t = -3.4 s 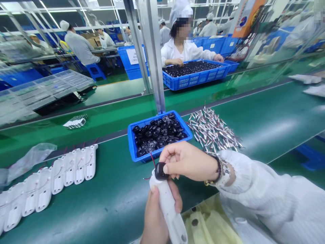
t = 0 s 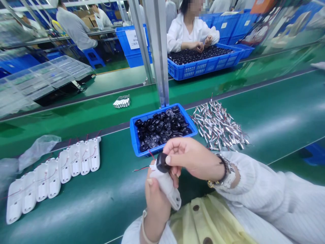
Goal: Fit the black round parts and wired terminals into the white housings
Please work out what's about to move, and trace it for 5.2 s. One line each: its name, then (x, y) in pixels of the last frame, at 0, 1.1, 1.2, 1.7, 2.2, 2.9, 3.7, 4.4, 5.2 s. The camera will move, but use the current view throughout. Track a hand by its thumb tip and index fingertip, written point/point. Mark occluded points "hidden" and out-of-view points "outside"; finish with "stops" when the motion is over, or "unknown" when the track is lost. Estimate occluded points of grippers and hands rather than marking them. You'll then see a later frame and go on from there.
white plastic housing: (166, 185) (239, 72) (213, 76) (191, 73) (218, 75) stops
white plastic housing: (94, 154) (94, 154) (94, 154) (94, 154) (94, 154) (101, 160) (136, 208) (134, 177) (152, 182)
wired metal terminal: hidden hidden hidden hidden hidden (206, 102) (164, 172) (162, 148) (156, 160)
left hand: (153, 177)/(170, 168) (203, 142)/(198, 121) (195, 141)/(189, 121) unknown
right hand: (164, 162)/(165, 159) (216, 119)/(213, 116) (216, 99)/(214, 96) (195, 89)/(198, 90) (194, 100)/(197, 100) (208, 105)/(210, 103) (189, 185)/(176, 193) (166, 142)/(169, 146) (157, 166)/(163, 163)

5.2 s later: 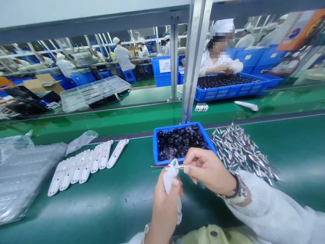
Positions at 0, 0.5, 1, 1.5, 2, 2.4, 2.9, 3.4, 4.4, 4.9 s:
white plastic housing: (173, 186) (172, 190) (156, 177) (154, 178) (156, 179) (166, 197) (187, 213) (186, 205) (185, 188) (185, 189)
wired metal terminal: (181, 166) (169, 164) hidden hidden hidden hidden hidden hidden hidden hidden
black round part: hidden hidden hidden hidden (167, 141) (181, 162) (183, 172) (182, 170) (182, 163) (185, 164)
left hand: (174, 178)/(179, 178) (169, 176)/(180, 185) (156, 169)/(163, 165) (157, 169)/(161, 164) (156, 169)/(161, 164) (163, 179)/(172, 174) (178, 186)/(190, 196) (180, 183)/(191, 194) (180, 174)/(189, 184) (181, 177)/(191, 189)
right hand: (182, 171)/(187, 170) (173, 164)/(167, 165) (165, 141)/(161, 140) (166, 142)/(160, 140) (169, 141)/(164, 138) (182, 165)/(172, 159) (184, 172)/(176, 168) (183, 171)/(177, 166) (182, 162)/(178, 156) (181, 165)/(180, 159)

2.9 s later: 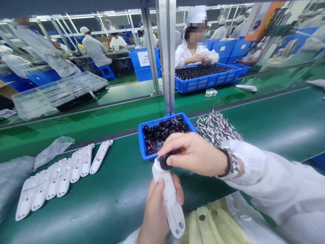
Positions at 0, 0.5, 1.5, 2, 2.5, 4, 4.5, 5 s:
white plastic housing: (169, 198) (168, 188) (167, 169) (166, 172) (165, 167) (210, 68) (196, 83) (212, 90)
black round part: (166, 161) (165, 159) (167, 153) (168, 154) (165, 150) hidden hidden hidden
left hand: (163, 176)/(176, 183) (166, 173)/(178, 181) (166, 165)/(176, 172) (167, 167)/(178, 176) (165, 163)/(174, 173) (191, 120)/(188, 107) unknown
right hand: (167, 160)/(158, 159) (166, 160)/(160, 156) (166, 153)/(162, 147) (165, 155)/(164, 149) (168, 155)/(162, 150) (206, 101)/(204, 101) (197, 100)/(201, 101) (194, 119)/(197, 118)

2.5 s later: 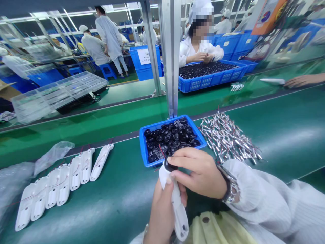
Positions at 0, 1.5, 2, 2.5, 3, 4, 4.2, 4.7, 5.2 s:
white plastic housing: (175, 200) (235, 53) (204, 79) (223, 93) stops
white plastic housing: (102, 162) (102, 162) (102, 162) (102, 162) (99, 163) (155, 188) (156, 171) (175, 190) (158, 191)
wired metal terminal: hidden hidden hidden hidden hidden (178, 160) (180, 145) (173, 160) hidden
left hand: (171, 177)/(181, 188) (198, 127)/(194, 112) unknown
right hand: (174, 170)/(167, 164) (211, 102)/(210, 102) (202, 100)/(205, 101) (198, 120)/(201, 120) (202, 113)/(201, 113) (191, 165)/(186, 173) (184, 145)/(185, 145) (173, 164)/(173, 164) (160, 153)/(151, 148)

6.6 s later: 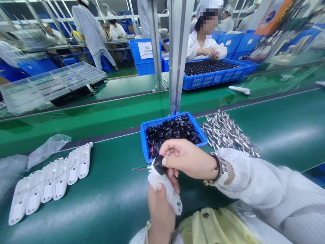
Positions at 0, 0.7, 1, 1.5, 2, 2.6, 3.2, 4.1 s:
white plastic housing: (166, 188) (196, 131) (240, 71) (206, 83) (206, 88) stops
white plastic housing: (85, 161) (85, 161) (85, 161) (85, 161) (85, 161) (89, 157) (135, 179) (152, 169)
wired metal terminal: hidden hidden hidden hidden hidden (211, 108) (181, 143) (173, 138)
left hand: (159, 182)/(171, 177) (180, 153)/(174, 148) (198, 137)/(193, 121) unknown
right hand: (162, 162)/(162, 160) (192, 142)/(180, 135) (211, 119)/(208, 117) (202, 98)/(205, 101) (202, 114)/(205, 116) (210, 110)/(211, 106) (191, 142)/(191, 149) (174, 135)/(177, 136)

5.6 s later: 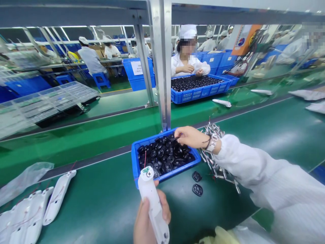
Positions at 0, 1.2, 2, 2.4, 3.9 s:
white plastic housing: (154, 205) (161, 204) (158, 202) (161, 202) (165, 226)
black round part: (177, 138) (167, 181) (160, 186) (161, 185) (171, 191)
left hand: (150, 197)/(155, 183) (182, 204)/(170, 190) (177, 201)/(173, 199) (178, 197)/(174, 195) (178, 223)/(179, 203)
right hand: (179, 141)/(175, 141) (168, 180)/(159, 175) (159, 183)/(159, 182) (160, 185)/(161, 178) (176, 183)/(166, 193)

